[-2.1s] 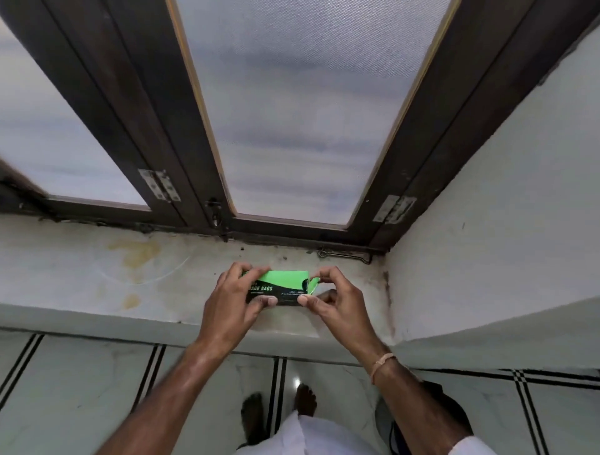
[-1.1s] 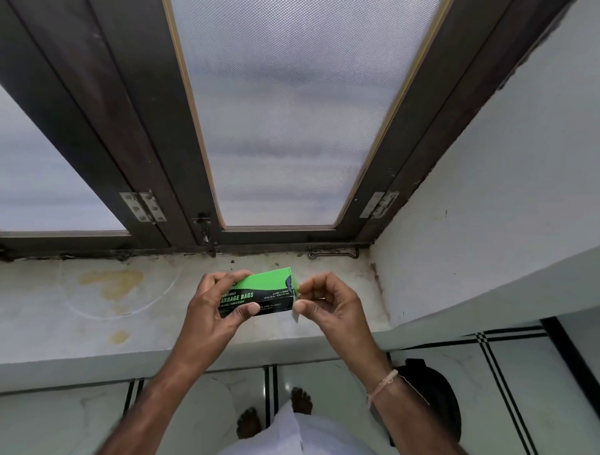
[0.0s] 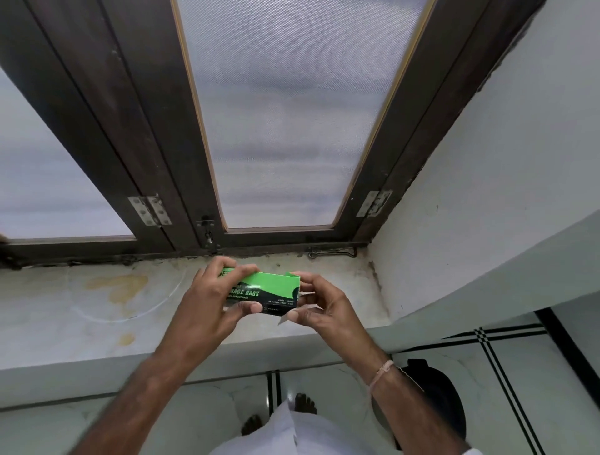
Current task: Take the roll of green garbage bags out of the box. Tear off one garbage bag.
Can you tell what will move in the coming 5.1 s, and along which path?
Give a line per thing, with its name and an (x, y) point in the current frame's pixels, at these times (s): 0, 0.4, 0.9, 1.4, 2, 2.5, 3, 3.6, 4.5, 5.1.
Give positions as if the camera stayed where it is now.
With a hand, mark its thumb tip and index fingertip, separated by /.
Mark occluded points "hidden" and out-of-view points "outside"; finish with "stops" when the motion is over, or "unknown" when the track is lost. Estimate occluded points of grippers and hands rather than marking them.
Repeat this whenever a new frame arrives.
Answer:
green and black garbage bag box: (262, 292) (265, 280) (259, 292) (270, 274) (263, 279) (262, 285) (248, 284) stops
roll of green garbage bags: hidden hidden hidden hidden (320, 290) (327, 282) (307, 299) (308, 309) (298, 321) (298, 329)
green garbage bag: hidden hidden hidden hidden hidden hidden hidden (334, 297) (329, 298) (328, 309)
left hand: (264, 301)/(257, 266) (262, 295)/(262, 255) (260, 311)/(255, 272) (267, 294)/(268, 250) (266, 298)/(265, 263) (276, 290)/(255, 262) (301, 271)/(319, 275) (303, 269)/(327, 276) (290, 276)/(306, 280) (292, 283)/(311, 284)
right hand: (285, 311)/(290, 275) (292, 298)/(299, 268) (297, 301)/(299, 292) (315, 282)/(302, 273) (310, 286)/(314, 283) (342, 286)/(340, 278) (322, 275)/(321, 284) (320, 265)/(317, 261) (326, 271)/(328, 280) (322, 271)/(321, 284)

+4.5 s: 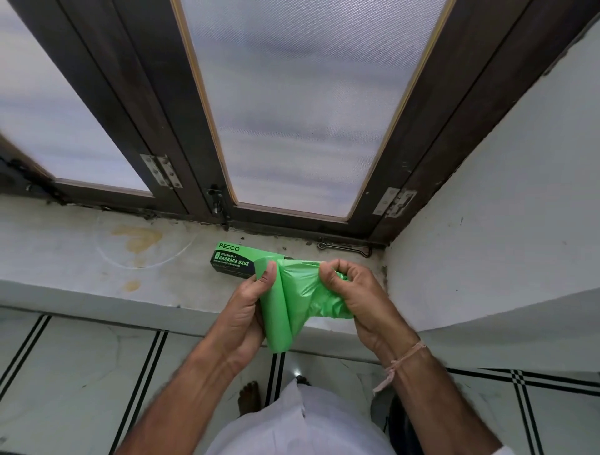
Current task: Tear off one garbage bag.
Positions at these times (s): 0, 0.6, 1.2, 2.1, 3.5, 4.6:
roll of green garbage bags: (275, 310) (273, 318) (275, 312) (221, 327) (225, 347) (248, 348)
green garbage bag: (314, 294) (311, 305) (309, 303) (262, 319) (276, 345) (295, 340)
left hand: (276, 262)/(296, 269) (276, 269)/(300, 275) (280, 265)/(298, 270) (226, 275)/(257, 279) (237, 290)/(268, 305) (248, 293)/(285, 307)
right hand: (318, 265)/(317, 275) (313, 264)/(310, 277) (306, 271)/(304, 272) (261, 288)/(266, 286) (298, 297)/(289, 306) (307, 290)/(287, 297)

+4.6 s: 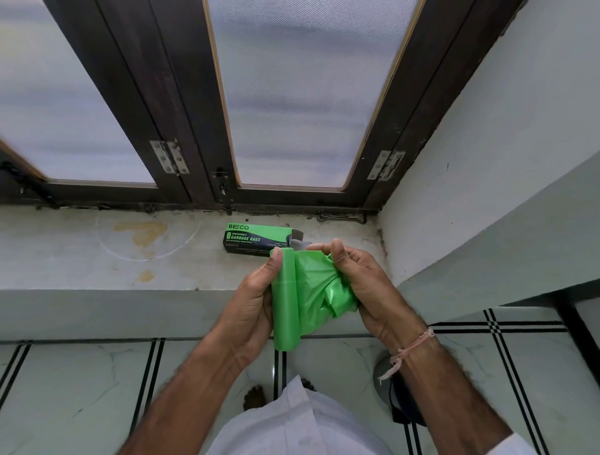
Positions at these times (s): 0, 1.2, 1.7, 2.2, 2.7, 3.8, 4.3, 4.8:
roll of green garbage bags: (285, 299) (296, 314) (297, 316) (296, 305) (297, 306) (285, 289) (267, 286) (283, 289)
green garbage bag: (323, 288) (328, 300) (330, 304) (329, 299) (331, 306) (337, 304) (353, 299) (350, 319)
left hand: (279, 250)/(312, 259) (306, 259)/(321, 264) (312, 267)/(319, 268) (307, 255)/(313, 266) (311, 257)/(310, 266) (290, 238)/(288, 245) (269, 235)/(267, 246) (274, 236)/(277, 248)
right hand: (330, 241)/(309, 254) (321, 264)/(314, 261) (316, 266)/(316, 266) (322, 263)/(317, 266) (318, 273)/(321, 280) (320, 272)/(327, 277) (342, 271)/(350, 271) (324, 276)/(318, 271)

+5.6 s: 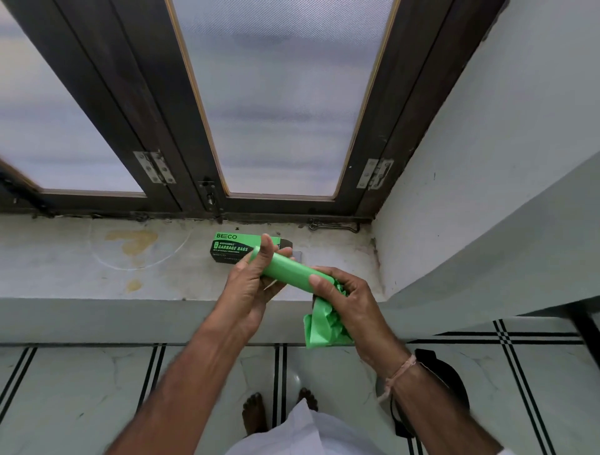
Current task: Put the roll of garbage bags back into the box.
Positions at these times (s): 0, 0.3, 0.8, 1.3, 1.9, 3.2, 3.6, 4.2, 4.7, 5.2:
green and black garbage bag box: (244, 247) (250, 249) (250, 243) (268, 256) (264, 258) (276, 268) (275, 268) (276, 271) (274, 266) (275, 261)
roll of green garbage bags: (291, 272) (314, 262) (315, 257) (319, 259) hidden hidden hidden hidden hidden hidden
green garbage bag: (325, 325) (343, 308) (344, 300) (330, 291) (325, 302) (314, 302) (318, 301) (311, 304) (314, 301) (305, 298)
left hand: (271, 240)/(281, 250) (261, 263)/(235, 226) (246, 258)/(239, 227) (266, 276)/(261, 243) (265, 276)/(253, 250) (276, 291)/(267, 259) (275, 291)/(267, 258) (276, 291)/(269, 261) (273, 282)/(266, 252) (272, 282)/(263, 251)
right hand: (310, 279)/(305, 270) (334, 268)/(330, 262) (334, 263)/(333, 253) (315, 266)/(316, 247) (312, 274)/(328, 247) (311, 262)/(317, 258) (316, 262)/(306, 266) (312, 266)/(314, 246) (318, 266)/(333, 241) (317, 262)/(323, 244)

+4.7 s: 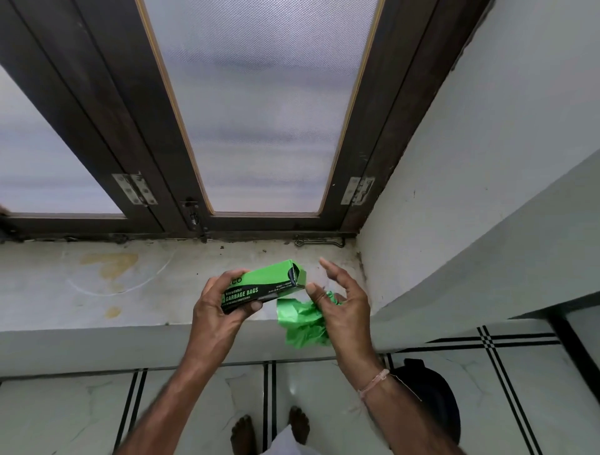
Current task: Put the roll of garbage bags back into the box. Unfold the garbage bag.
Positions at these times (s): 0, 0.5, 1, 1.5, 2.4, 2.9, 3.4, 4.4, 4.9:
green and black garbage bag box: (262, 286) (262, 281) (259, 280) (259, 274) stops
green garbage bag: (303, 321) (294, 319) (290, 318) (280, 322) (317, 373) outside outside outside outside
left hand: (261, 302)/(253, 273) (260, 303)/(250, 272) (256, 302)/(249, 268) (253, 290)/(246, 260) (300, 327)/(303, 337) (418, 435)/outside outside outside outside
right hand: (306, 285)/(320, 258) (305, 281)/(310, 262) (303, 275)/(304, 261) (290, 291)/(294, 268) (339, 321)/(334, 326) outside/(435, 449) outside outside outside

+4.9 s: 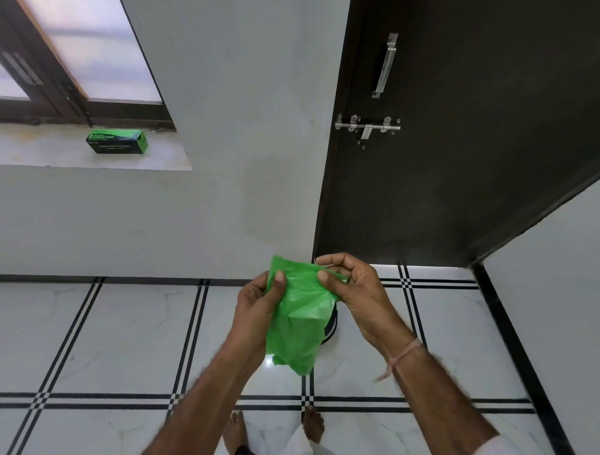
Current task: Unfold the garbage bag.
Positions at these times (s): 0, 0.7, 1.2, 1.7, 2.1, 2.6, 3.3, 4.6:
green garbage bag: (300, 311) (310, 327) (320, 300) (320, 286) (326, 306) (324, 298) (313, 293) (285, 294)
left hand: (283, 274)/(296, 277) (316, 273)/(314, 273) (303, 264)/(310, 272) (262, 272)/(270, 277) (324, 267)/(325, 263) (324, 275)/(329, 280) (308, 272)/(311, 282) (251, 276)/(267, 286)
right hand: (319, 274)/(318, 263) (315, 260)/(311, 266) (322, 258)/(313, 264) (366, 236)/(356, 243) (340, 231)/(337, 242) (330, 227)/(324, 238) (313, 264)/(307, 272) (327, 287)/(323, 285)

